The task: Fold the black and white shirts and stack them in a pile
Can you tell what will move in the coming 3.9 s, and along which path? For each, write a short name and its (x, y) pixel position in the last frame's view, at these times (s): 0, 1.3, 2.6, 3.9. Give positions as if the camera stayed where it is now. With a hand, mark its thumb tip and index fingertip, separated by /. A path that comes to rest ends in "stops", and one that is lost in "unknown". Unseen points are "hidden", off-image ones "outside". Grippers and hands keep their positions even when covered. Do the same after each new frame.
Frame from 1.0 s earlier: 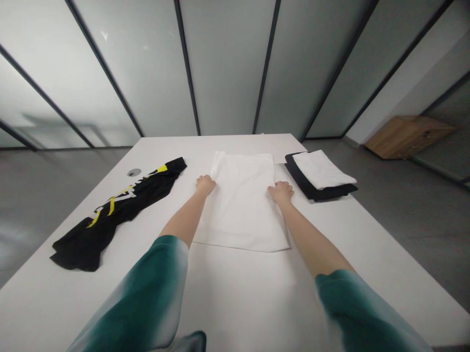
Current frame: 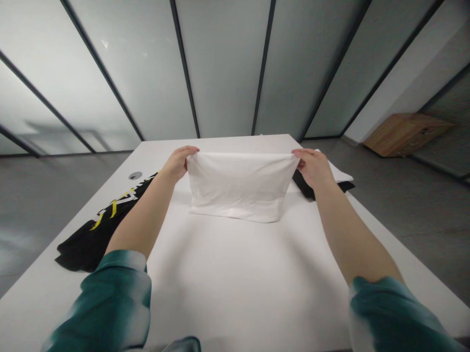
white shirt: (239, 184) (233, 192) (232, 194) (236, 192)
left hand: (196, 151)/(198, 151) (197, 206)/(196, 206) (191, 203)/(189, 197) (226, 210)/(217, 192)
right hand: (293, 154)/(293, 153) (275, 203)/(272, 202) (276, 202)/(274, 200) (251, 198)/(252, 190)

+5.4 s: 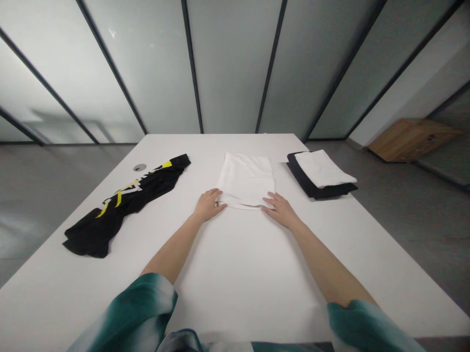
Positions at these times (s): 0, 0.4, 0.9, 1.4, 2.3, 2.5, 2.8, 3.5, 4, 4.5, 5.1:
white shirt: (248, 180) (248, 180) (248, 180) (248, 180) (246, 181) (244, 182) (247, 186) (241, 188) stops
left hand: (225, 204)/(221, 192) (224, 205)/(220, 197) (225, 200)/(222, 179) (222, 199)/(230, 191) (220, 198)/(225, 194) (216, 202)/(226, 195) (216, 202)/(220, 203) (217, 174)/(212, 170) (234, 198)/(230, 186) (220, 193)/(219, 187) (213, 192)/(211, 185)
right hand: (262, 208)/(262, 200) (261, 208)/(262, 200) (261, 208)/(262, 199) (260, 214)/(262, 199) (275, 208)/(266, 197) (277, 208)/(268, 198) (279, 207)/(273, 207) (265, 182)/(264, 181) (251, 198)/(254, 189) (265, 195)/(262, 191) (267, 196)/(268, 192)

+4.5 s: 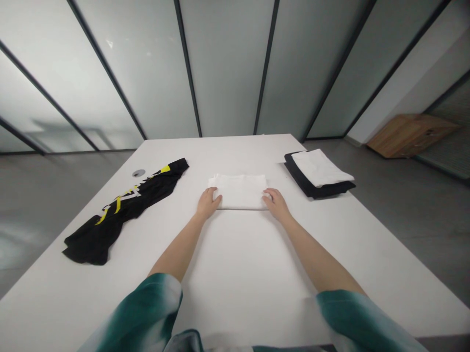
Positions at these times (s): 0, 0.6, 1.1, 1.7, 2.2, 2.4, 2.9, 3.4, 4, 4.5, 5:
white shirt: (239, 192) (239, 192) (239, 192) (239, 192) (240, 192) (238, 195) (246, 192) (348, 161) (351, 123) (319, 166) (322, 167)
left hand: (219, 196)/(218, 189) (212, 195)/(209, 188) (211, 193)/(208, 189) (211, 192)/(209, 189) (209, 191)/(208, 190) stops
right hand: (264, 197)/(261, 192) (266, 197)/(267, 193) (264, 196)/(267, 195) (265, 194)/(268, 194) (262, 190)/(256, 189) (257, 191)/(250, 192) (263, 190)/(257, 185) (364, 158)/(378, 140) (357, 129)/(357, 121) (334, 176)/(335, 173) (332, 177)/(338, 175)

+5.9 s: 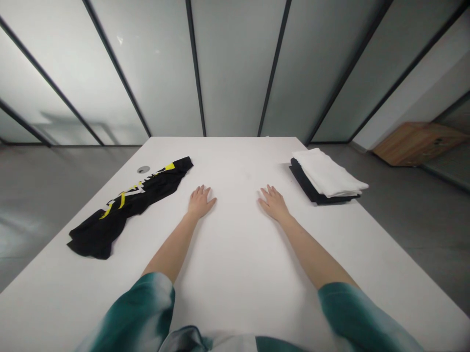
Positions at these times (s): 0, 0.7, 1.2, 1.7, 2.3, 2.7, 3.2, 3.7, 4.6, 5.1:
black T-shirt with yellow and white print: (131, 201) (131, 201) (131, 201) (131, 201) (131, 201) (131, 201) (131, 201) (135, 201) (227, 198) (229, 199)
left hand: (215, 200)/(210, 189) (219, 201)/(213, 191) (219, 202)/(212, 191) (219, 202)/(213, 191) (219, 202)/(212, 191) (218, 202)/(212, 191) (200, 195)/(195, 187) (162, 189)/(161, 186) (242, 213)/(239, 200) (231, 199)/(233, 202)

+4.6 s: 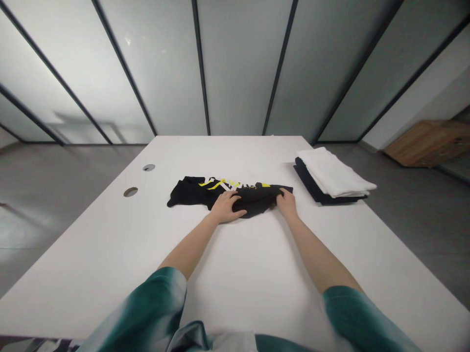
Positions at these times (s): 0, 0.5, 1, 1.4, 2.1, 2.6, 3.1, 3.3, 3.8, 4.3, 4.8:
black T-shirt with yellow and white print: (229, 196) (231, 196) (228, 194) (231, 195) (232, 196) (237, 191) (232, 198) (237, 207) (228, 187) (229, 189) (239, 190)
left hand: (244, 211)/(241, 198) (233, 197)/(235, 199) (206, 184)/(211, 187) (226, 195)/(228, 188) (230, 202)/(232, 193) (213, 176)/(215, 177) (214, 200)/(213, 192) (220, 202)/(216, 205) (215, 160)/(210, 150) (218, 192)/(213, 183) (224, 202)/(222, 191)
right hand: (278, 194)/(271, 191) (278, 193)/(275, 195) (282, 190)/(278, 188) (278, 190)/(275, 195) (283, 191)/(278, 188) (282, 181)/(285, 190) (277, 206)/(269, 201) (288, 199)/(283, 202) (280, 151)/(279, 144) (237, 210)/(236, 202) (262, 183)/(263, 176)

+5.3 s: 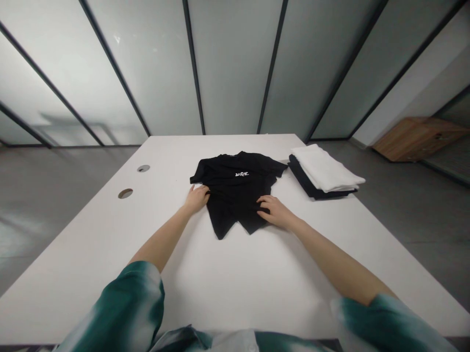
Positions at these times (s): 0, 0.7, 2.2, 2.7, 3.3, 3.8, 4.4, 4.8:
black T-shirt with yellow and white print: (236, 191) (238, 195) (230, 199) (228, 201) (233, 200) (234, 201) (232, 197) (233, 197)
left hand: (208, 194)/(211, 193) (224, 213)/(222, 198) (205, 196)/(197, 186) (205, 197)/(198, 187) (204, 197)/(198, 186) (212, 202)/(205, 190) (194, 202)/(183, 196) (192, 205)/(188, 204)
right hand: (258, 211)/(256, 212) (258, 215)/(258, 201) (256, 197)/(257, 197) (248, 190)/(245, 189) (295, 203)/(291, 197) (266, 208)/(267, 198) (270, 199)/(276, 197) (277, 204)/(280, 205)

